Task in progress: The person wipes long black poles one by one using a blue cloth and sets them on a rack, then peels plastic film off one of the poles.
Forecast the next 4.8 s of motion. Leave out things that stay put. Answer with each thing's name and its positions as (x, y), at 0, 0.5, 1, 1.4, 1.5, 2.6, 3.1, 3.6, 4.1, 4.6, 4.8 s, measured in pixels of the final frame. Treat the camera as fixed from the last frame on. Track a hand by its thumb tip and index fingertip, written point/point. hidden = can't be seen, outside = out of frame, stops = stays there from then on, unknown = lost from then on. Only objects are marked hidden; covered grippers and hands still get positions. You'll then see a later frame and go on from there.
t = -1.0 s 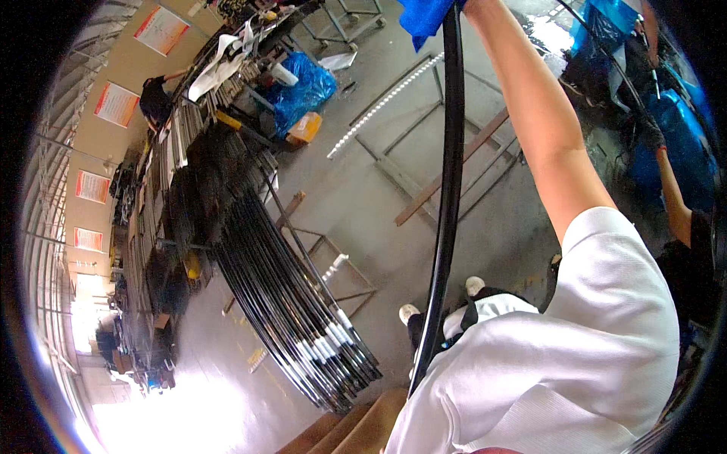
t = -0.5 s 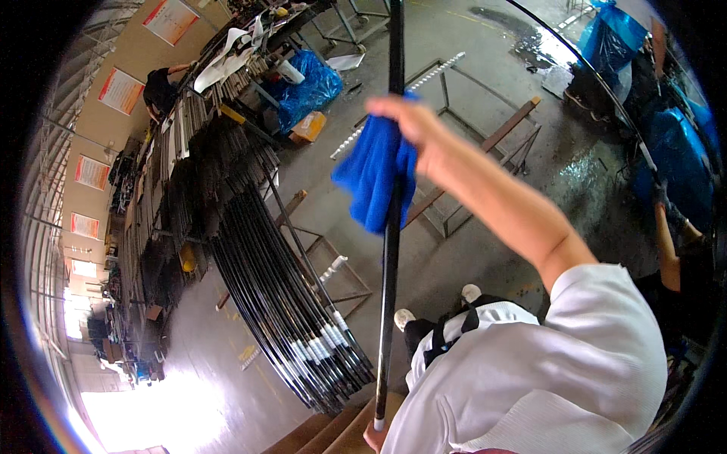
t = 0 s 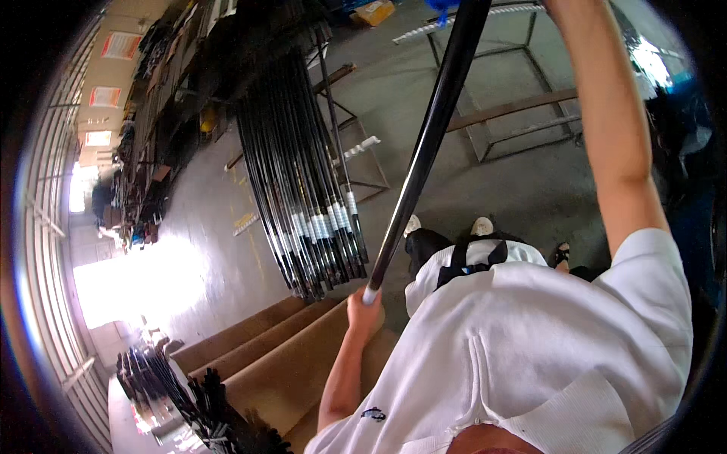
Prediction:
long black pole with white band: (438, 116) (394, 45) (187, 160) (177, 131) (268, 73) (465, 147) (399, 155) (336, 131) (330, 137) (322, 128) (322, 128)
blue cloth: (444, 8) (416, 149) (443, 205) (523, 199) (502, 168) (587, 83) (632, 19) (495, 206) (513, 230) (549, 201) (570, 198)
left hand: (379, 292)/(373, 297) (448, 210)/(431, 179) (283, 144)/(303, 158) (266, 132)/(279, 157) (338, 119)/(340, 142) (308, 287)/(305, 275) (296, 337)/(287, 330) (373, 228)/(364, 233) (360, 218)/(345, 219) (354, 225)/(337, 218) (362, 218)/(348, 214)

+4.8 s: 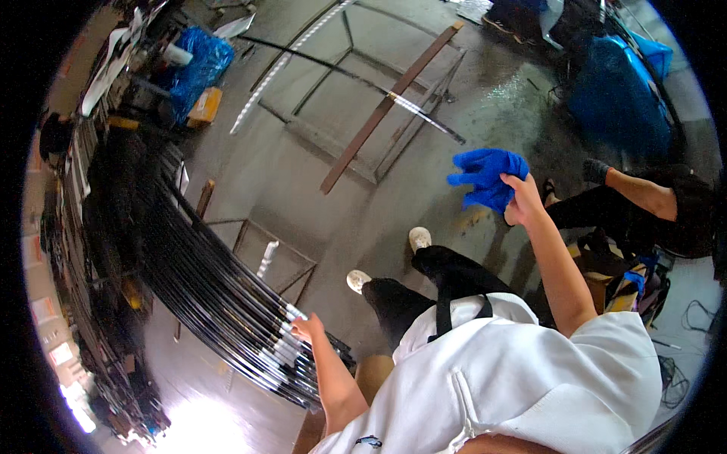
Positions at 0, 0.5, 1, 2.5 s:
blue cloth: (486, 178) (495, 80) (442, 35) (508, 66)
left hand: (312, 315)/(299, 319) (341, 306)/(338, 309) (331, 230)/(329, 230) (457, 184)/(456, 184)
right hand: (503, 174)/(503, 166) (499, 79)/(499, 76) (464, 53)/(468, 54) (596, 306)/(594, 305)

